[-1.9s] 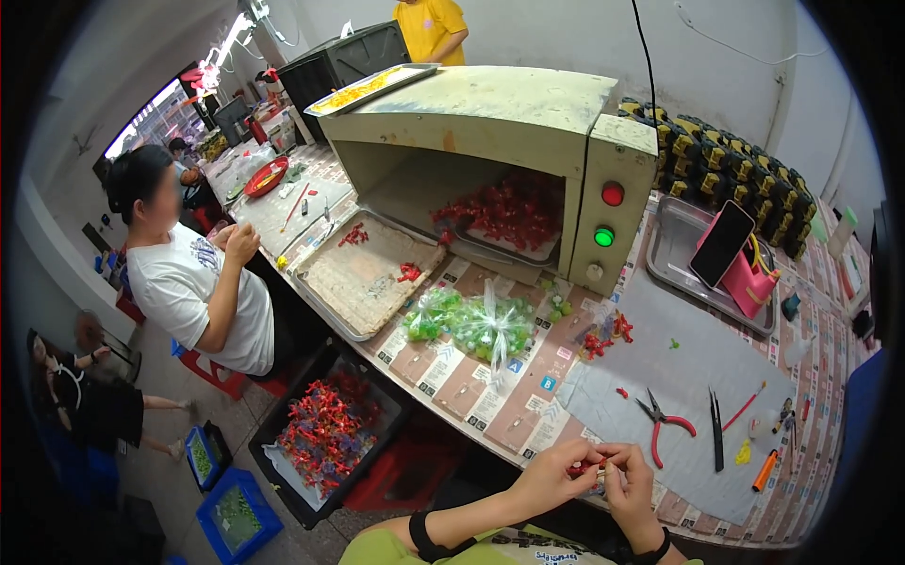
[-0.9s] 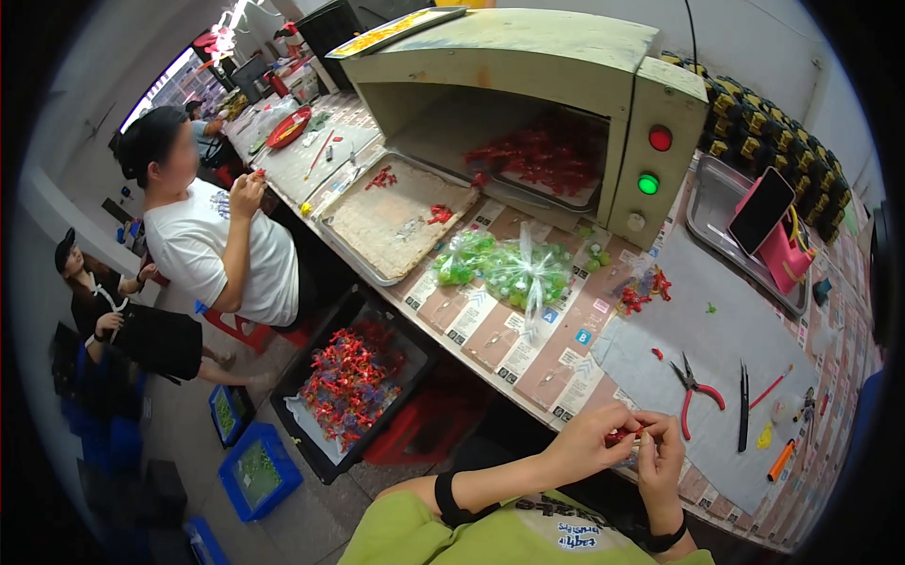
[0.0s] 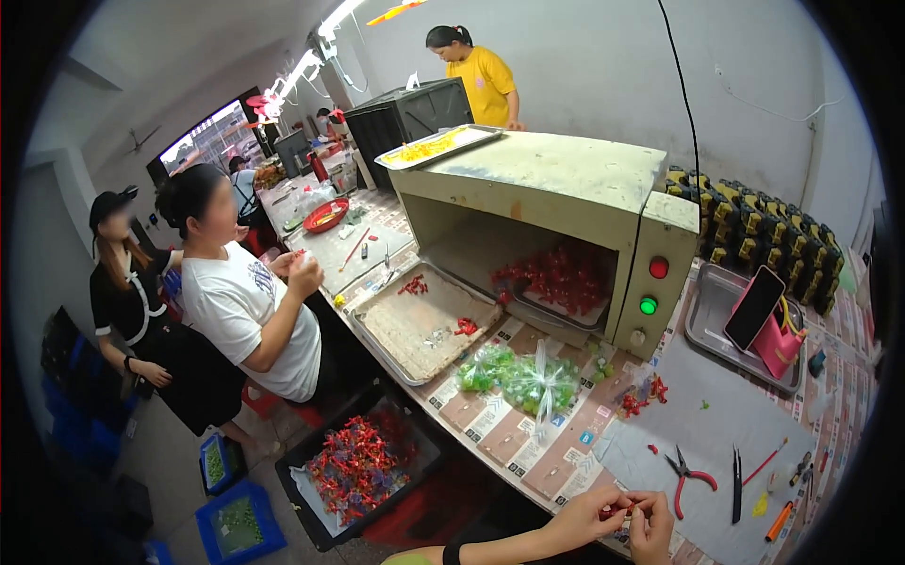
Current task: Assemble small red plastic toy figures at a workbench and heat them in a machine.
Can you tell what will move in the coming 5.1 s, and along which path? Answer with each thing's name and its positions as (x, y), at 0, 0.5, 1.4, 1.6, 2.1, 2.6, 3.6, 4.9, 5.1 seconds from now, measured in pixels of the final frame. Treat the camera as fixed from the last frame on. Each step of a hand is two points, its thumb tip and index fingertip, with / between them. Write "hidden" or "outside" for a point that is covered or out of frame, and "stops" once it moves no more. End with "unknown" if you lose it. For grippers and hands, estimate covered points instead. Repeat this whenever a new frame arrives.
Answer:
left hand: (625, 513)/(624, 506) (621, 508)/(621, 501) (607, 517)/(613, 507) (607, 518)/(614, 506) (606, 517)/(616, 496) (603, 514)/(614, 496) (602, 523)/(611, 497) (364, 362)/(365, 353) (477, 366)/(483, 359)
right hand: (628, 512)/(629, 508) (635, 505)/(636, 504) (625, 516)/(631, 511) (626, 515)/(630, 511) (636, 509)/(638, 504) (636, 506)/(639, 496) (636, 504)/(641, 494) (622, 296)/(609, 280) (578, 307)/(577, 307)

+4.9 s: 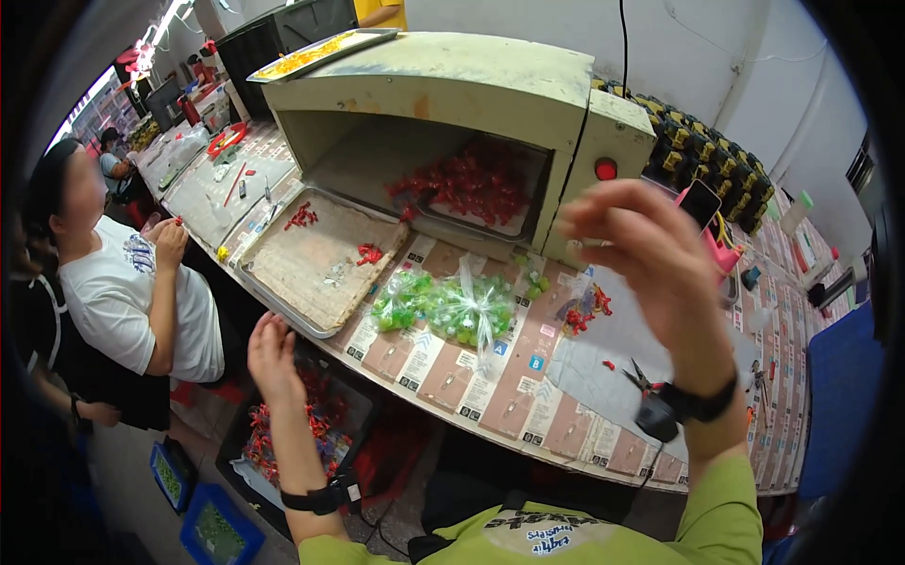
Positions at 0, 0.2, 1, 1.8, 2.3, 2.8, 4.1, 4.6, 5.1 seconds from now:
metal tray with white liner: (484, 198) (487, 194) (467, 188) (471, 183) (469, 178) (476, 181) (446, 295) (443, 232) (596, 318)
pile of red plastic toy parts: (474, 182) (474, 182) (459, 173) (452, 165) (457, 158) (441, 162) stops
left hand: (267, 326)/(267, 314) (403, 305)/(409, 296) (435, 332)/(439, 324) (435, 332)/(440, 324) (436, 329)/(439, 321) (438, 327)/(440, 319) (309, 347)/(341, 309) (367, 347)/(363, 302) (483, 377)/(490, 333)
right hand: (624, 210)/(594, 188) (513, 221)/(511, 221) (503, 182)/(500, 187) (529, 165)/(525, 171) (527, 177)/(521, 180) (533, 197)/(527, 200) (630, 296)/(594, 302) (576, 376)/(557, 383) (692, 410)/(672, 402)

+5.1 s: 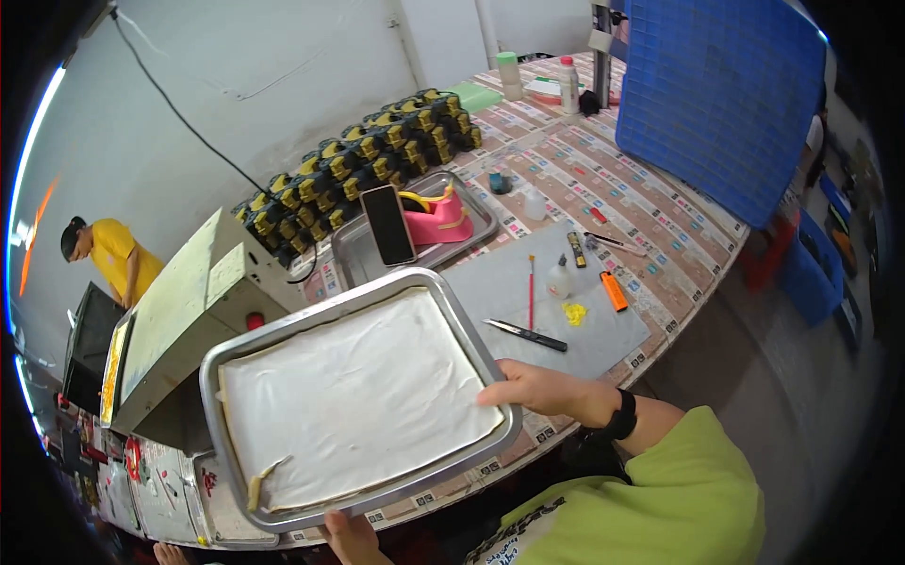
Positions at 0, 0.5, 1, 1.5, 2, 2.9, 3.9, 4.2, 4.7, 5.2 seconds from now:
metal tray with white liner: (356, 405) (421, 368) (412, 270) (664, 195) (576, 171) (676, 229) (660, 233) (660, 233) (660, 233) hidden
left hand: (311, 513)/(305, 480) (370, 430)/(374, 416) (382, 415)/(381, 391) (324, 440)/(328, 418) (357, 440)/(362, 426) (226, 451)/(227, 439) (310, 475)/(315, 467) (319, 477)/(323, 474) (333, 478)/(332, 478) (331, 480)/(329, 478)
right hand: (478, 398)/(467, 400) (525, 371)/(531, 393) (529, 316)/(522, 329) (708, 270)/(703, 278) (688, 259)/(684, 273) (712, 269)/(701, 288) (215, 397)/(212, 387) (212, 382)/(212, 379) (223, 369)/(226, 347) (220, 379)/(210, 365)

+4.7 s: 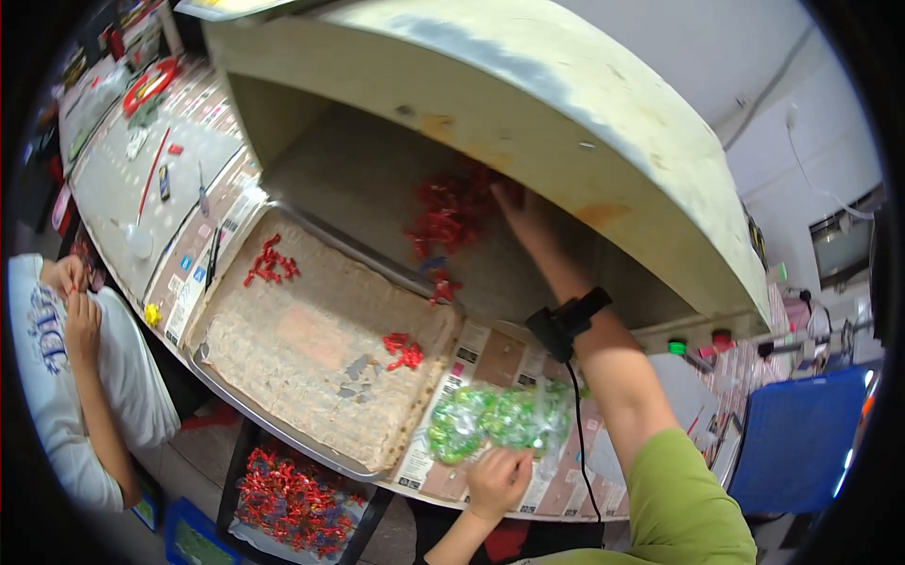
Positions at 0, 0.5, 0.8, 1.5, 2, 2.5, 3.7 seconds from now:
pile of red plastic toy parts: (450, 209) (410, 189) (426, 187) (409, 167) (412, 178) (420, 187) (415, 186)
right hand: (486, 188)/(504, 165) (433, 170)/(438, 139) (515, 225)/(517, 203) (443, 224)/(436, 192) (454, 195)/(448, 178) (522, 190)/(515, 174) (507, 186)/(511, 165)

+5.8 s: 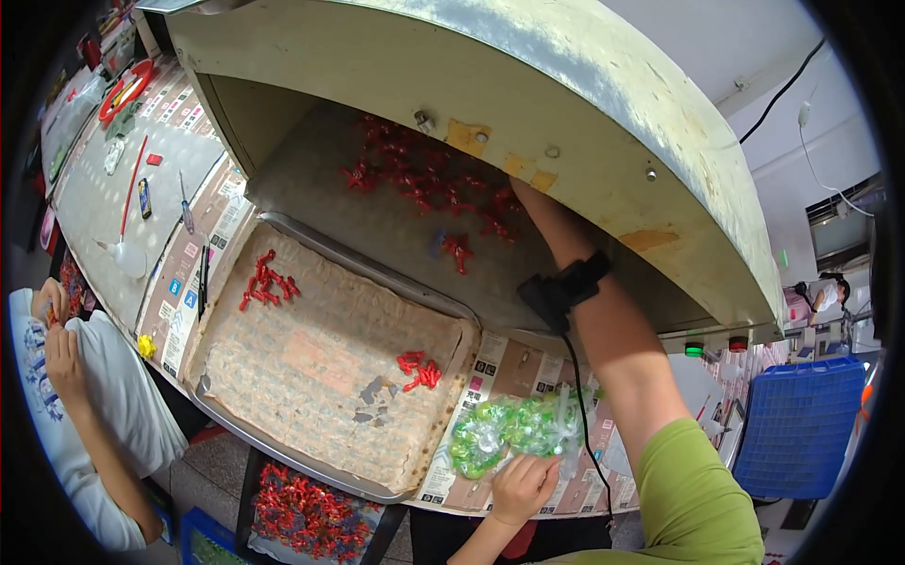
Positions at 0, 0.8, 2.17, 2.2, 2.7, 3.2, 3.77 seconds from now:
pile of red plastic toy parts: (424, 175) (397, 168) hidden hidden hidden hidden hidden
right hand: (473, 157)/(485, 146) (451, 153)/(457, 137) unknown

